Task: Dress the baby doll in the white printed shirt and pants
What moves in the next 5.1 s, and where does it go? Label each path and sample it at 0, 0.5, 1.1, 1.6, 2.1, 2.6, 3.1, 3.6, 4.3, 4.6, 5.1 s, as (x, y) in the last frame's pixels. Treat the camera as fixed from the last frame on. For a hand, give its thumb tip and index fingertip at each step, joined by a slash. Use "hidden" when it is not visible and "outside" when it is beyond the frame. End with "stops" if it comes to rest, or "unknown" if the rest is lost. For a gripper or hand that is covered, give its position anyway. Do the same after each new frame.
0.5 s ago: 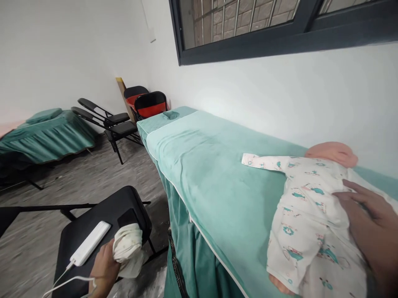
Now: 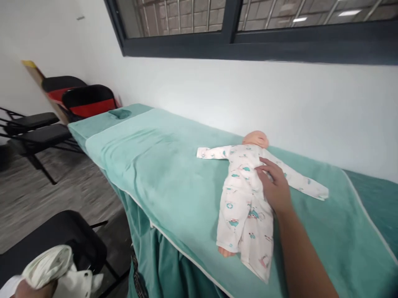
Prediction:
white printed baby shirt: (249, 165) (249, 165) (247, 174) (247, 176) (249, 176) stops
right hand: (259, 170)/(256, 170) (278, 160)/(276, 159) (259, 152)/(263, 156) (259, 152)/(261, 157) (262, 146)/(260, 149) (261, 147)/(259, 147) (257, 149)/(258, 148) (254, 153)/(255, 147) (256, 162)/(262, 164) (259, 161)/(266, 171) (262, 159)/(262, 162)

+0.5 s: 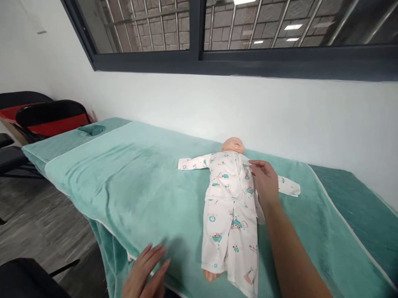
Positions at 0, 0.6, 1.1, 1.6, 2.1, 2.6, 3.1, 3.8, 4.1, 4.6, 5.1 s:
left hand: (155, 275)/(168, 261) (228, 154)/(231, 151) (229, 155)/(233, 153) (232, 154)/(233, 150) (234, 148)/(232, 151) (236, 150)/(234, 151) (234, 156)/(233, 150) (231, 166)/(230, 166) (230, 166)/(227, 168) (237, 163)/(235, 164) (237, 163)/(234, 165)
right hand: (251, 164)/(251, 163) (236, 158)/(240, 161) (236, 157)/(239, 162) (237, 152)/(236, 154) (236, 152)/(235, 153) (233, 155)/(234, 154) (231, 159)/(232, 152) (234, 168)/(239, 169) (236, 167)/(243, 176) (238, 164)/(239, 168) (235, 166)/(236, 165)

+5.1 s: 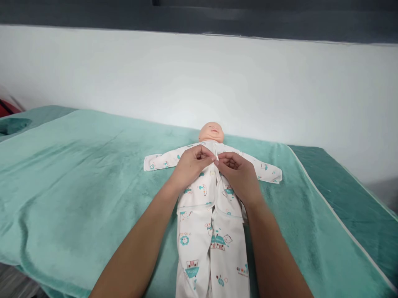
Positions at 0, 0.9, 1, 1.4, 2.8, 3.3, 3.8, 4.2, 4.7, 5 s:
left hand: (217, 156)/(214, 158) (216, 176)/(214, 176) (215, 176)/(213, 177) (217, 184)/(211, 184) (218, 181)/(214, 175) (215, 182)/(210, 178) (212, 165)/(210, 166) (192, 147)/(192, 148) (198, 151)/(199, 152) (214, 157)/(220, 146)
right hand: (216, 160)/(217, 158) (220, 183)/(228, 186) (220, 181)/(231, 188) (217, 177)/(229, 190) (213, 185)/(218, 178) (212, 188)/(216, 180) (223, 172)/(223, 177) (231, 163)/(246, 175) (231, 161)/(246, 173) (229, 159)/(240, 169)

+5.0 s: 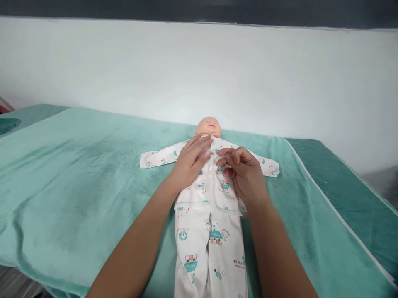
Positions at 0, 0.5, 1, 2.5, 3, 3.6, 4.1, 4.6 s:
left hand: (210, 152)/(216, 141) (210, 148)/(214, 138) (210, 149)/(214, 139) (141, 161)/(141, 154) (140, 166)/(139, 159) (174, 209)/(176, 206) (176, 210)/(177, 200) (194, 215)/(202, 209)
right hand: (224, 154)/(236, 164) (214, 153)/(211, 141) (213, 151)/(208, 144) (275, 171)/(273, 165) (260, 179)/(258, 174) (231, 216)/(242, 222) (233, 213)/(238, 213) (240, 216)/(239, 218)

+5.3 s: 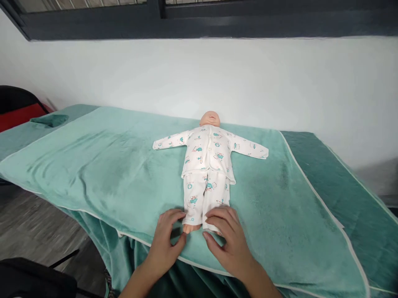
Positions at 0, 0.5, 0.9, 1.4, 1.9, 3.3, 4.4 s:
baby doll: (208, 161) (208, 161) (208, 161) (208, 161) (208, 161) (208, 162) (216, 155)
white printed baby shirt: (208, 149) (208, 149) (208, 149) (208, 149) (208, 149) (209, 150) (218, 143)
left hand: (182, 230)/(186, 214) (192, 225)/(189, 219) (191, 224)/(193, 219) (185, 230)/(184, 225) (176, 235)/(179, 232) (191, 148)/(189, 144) (206, 152)/(197, 139)
right hand: (209, 228)/(204, 224) (201, 226)/(196, 224) (203, 226)/(198, 227) (203, 227)/(199, 230) (213, 240)/(210, 225) (227, 153)/(225, 154) (235, 156)/(234, 148)

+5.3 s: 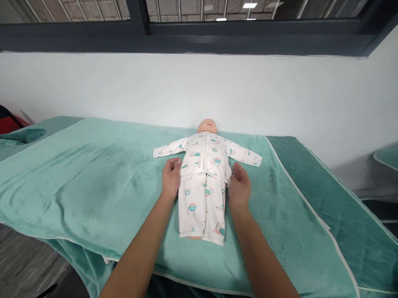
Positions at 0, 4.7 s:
left hand: (181, 159)/(181, 160) (177, 197)/(168, 171)
right hand: (230, 173)/(235, 163) (160, 266)/(167, 192)

